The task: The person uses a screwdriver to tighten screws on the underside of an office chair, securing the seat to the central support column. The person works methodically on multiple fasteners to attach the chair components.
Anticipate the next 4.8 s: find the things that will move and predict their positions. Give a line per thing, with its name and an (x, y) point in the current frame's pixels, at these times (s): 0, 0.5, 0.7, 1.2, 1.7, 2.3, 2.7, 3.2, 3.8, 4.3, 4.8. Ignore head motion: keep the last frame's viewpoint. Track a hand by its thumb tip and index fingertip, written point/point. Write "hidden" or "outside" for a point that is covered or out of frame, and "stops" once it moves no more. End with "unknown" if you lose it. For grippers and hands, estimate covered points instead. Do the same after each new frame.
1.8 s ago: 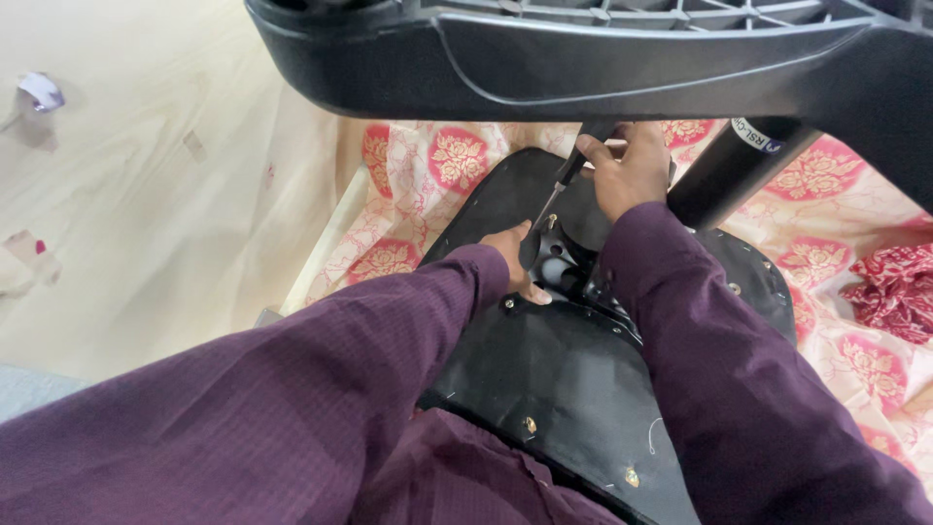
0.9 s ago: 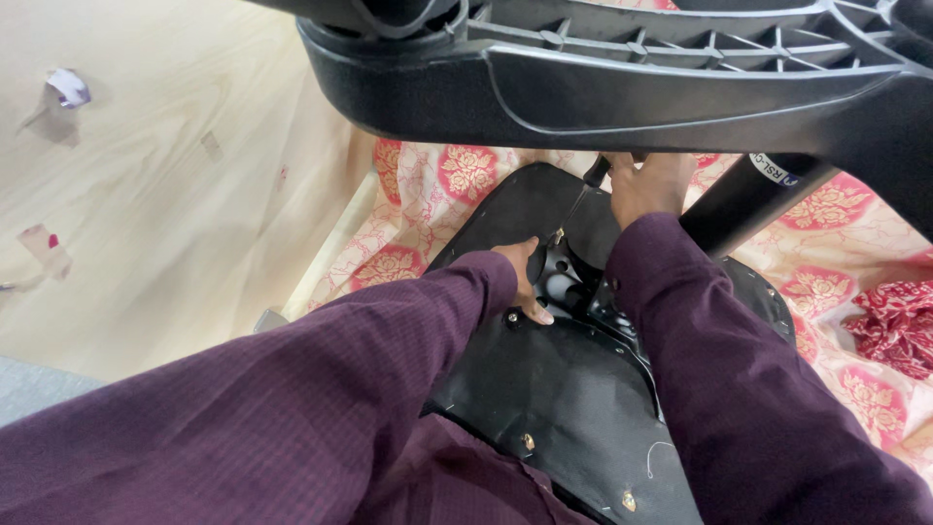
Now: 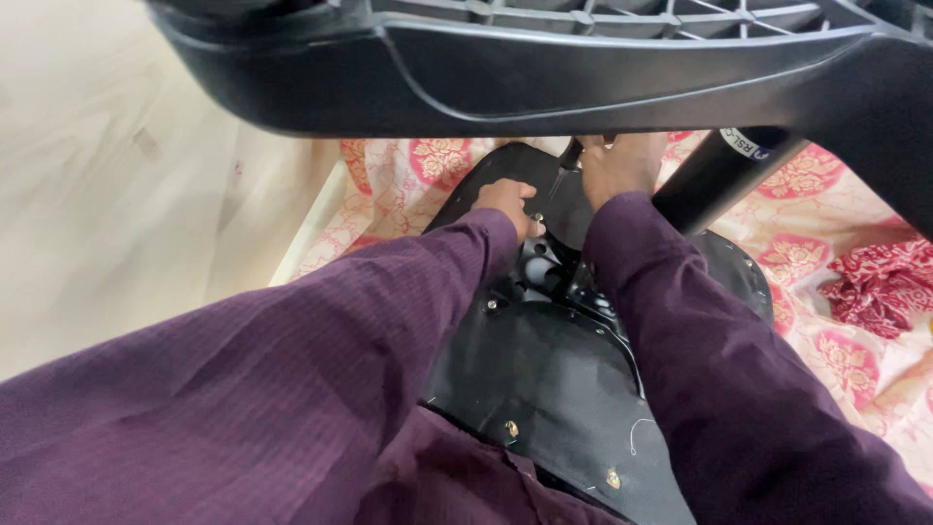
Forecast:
brass screw: (536, 219) (543, 208) (546, 204) (552, 193) (553, 195) hidden hidden hidden hidden hidden hidden
left hand: (540, 232)/(531, 189) (566, 183)/(563, 182) (564, 185)/(564, 182) (560, 204)/(557, 186) (544, 212)/(563, 183) (534, 210)/(561, 180) (554, 221)/(552, 155) (585, 172)/(581, 156) (580, 165)/(569, 155) (576, 172)/(570, 138) (574, 155)/(573, 147)
right hand: (583, 130)/(606, 119) (590, 140)/(607, 123) (592, 127)/(600, 128) (595, 124)/(606, 119) (595, 117)/(612, 112) (585, 118)/(613, 100) (578, 123)/(602, 104) (595, 121)/(607, 114) (589, 128)/(604, 125) (599, 128)/(614, 120) (593, 121)/(598, 119)

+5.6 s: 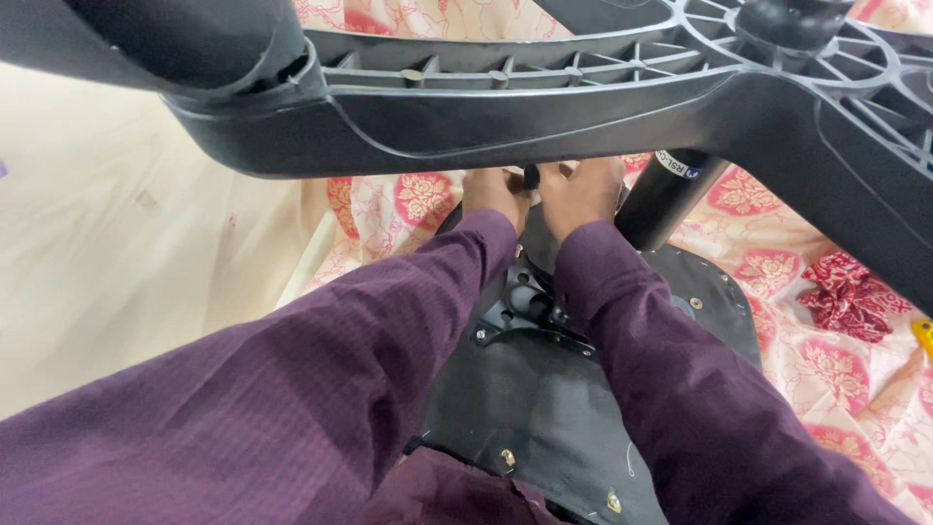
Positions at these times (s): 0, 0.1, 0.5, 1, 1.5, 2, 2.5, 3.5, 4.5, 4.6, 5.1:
black-handled screwdriver: (531, 178) (530, 179) (529, 179) (524, 176) (531, 198) hidden hidden (540, 205) (539, 174) stops
black star-shaped chair base: (678, 88) (678, 88) (678, 88) (678, 88) (678, 88) (703, 101) (673, 121) (646, 126) (668, 114) stops
brass screw: hidden hidden hidden hidden hidden hidden hidden (466, 252) (459, 235) stops
left hand: (528, 183)/(521, 174) (536, 190)/(525, 170) (532, 191)/(529, 166) (535, 183)/(526, 173) (563, 188)/(537, 141) (601, 156)/(576, 138) (543, 140)/(543, 135) (522, 148)/(532, 105) (541, 199)/(544, 170) (544, 188)/(544, 163) (541, 188)/(550, 169)
right hand: (541, 148)/(559, 140) (536, 149)/(556, 140) (538, 148)/(561, 140) (532, 164)/(541, 150) (539, 162)/(549, 150) (602, 120)/(567, 130) (526, 168)/(537, 150) (565, 174)/(574, 155) (552, 146)/(556, 112) (547, 146)/(559, 120) (545, 151)/(547, 122)

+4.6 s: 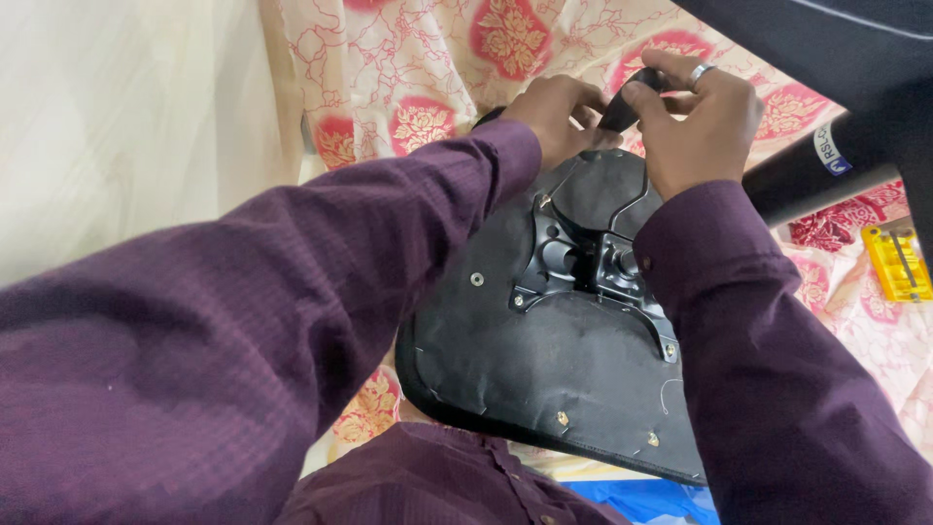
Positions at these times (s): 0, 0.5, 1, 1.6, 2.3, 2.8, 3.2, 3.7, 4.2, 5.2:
black-handled screwdriver: (614, 121) (609, 125) (605, 126) (602, 121) (602, 146) (595, 142) (604, 145) (598, 146) (588, 135) (587, 138)
left hand: (612, 145)/(608, 116) (606, 145)/(613, 122) (607, 149)/(617, 123) (604, 147)/(611, 117) (536, 295)/(548, 199) stops
right hand: (633, 95)/(648, 63) (628, 101)/(633, 65) (614, 102)/(616, 60) (611, 90)/(618, 53) (626, 117)/(636, 64) (620, 108)/(632, 64) (627, 99)/(641, 64) (634, 108)/(642, 55) (611, 112)/(614, 72) (609, 96)/(617, 67)

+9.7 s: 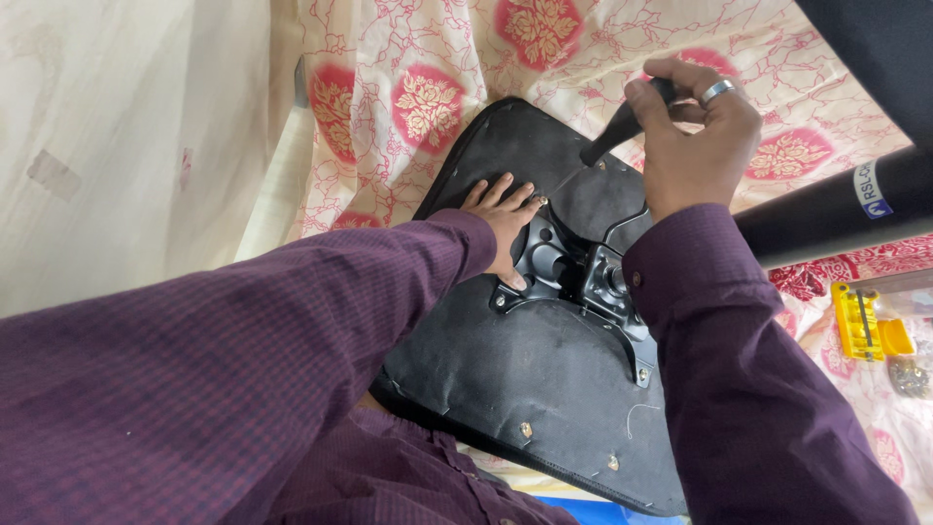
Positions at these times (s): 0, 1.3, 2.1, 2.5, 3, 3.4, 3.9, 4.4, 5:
black-handled screwdriver: (604, 141) (604, 140) (593, 138) (599, 135) (594, 136) (585, 138) (586, 134) (589, 135) (594, 140)
right hand: (634, 88)/(646, 69) (638, 88)/(650, 67) (631, 102)/(645, 66) (649, 85)/(656, 64) (633, 83)/(645, 66) (626, 94)/(627, 67) (619, 91)/(615, 56) (628, 84)/(634, 54) (622, 81)/(628, 57)

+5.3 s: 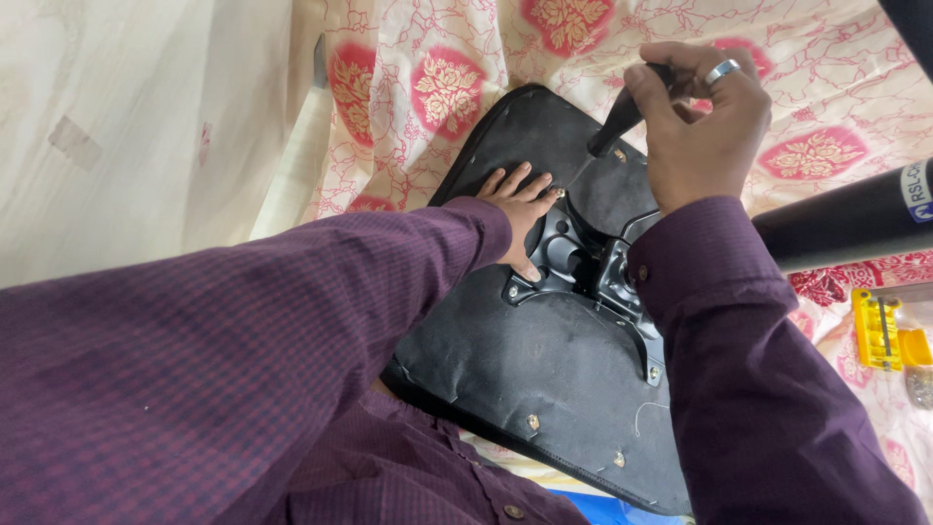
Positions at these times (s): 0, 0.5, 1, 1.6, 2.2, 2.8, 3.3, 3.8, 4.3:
right hand: (632, 75)/(645, 59) (656, 68)/(665, 52) (668, 81)/(671, 50) (656, 86)/(673, 47) (647, 77)/(653, 32) (623, 78)/(641, 40) (635, 59)/(637, 22) (652, 61)/(652, 30) (646, 80)/(658, 45)

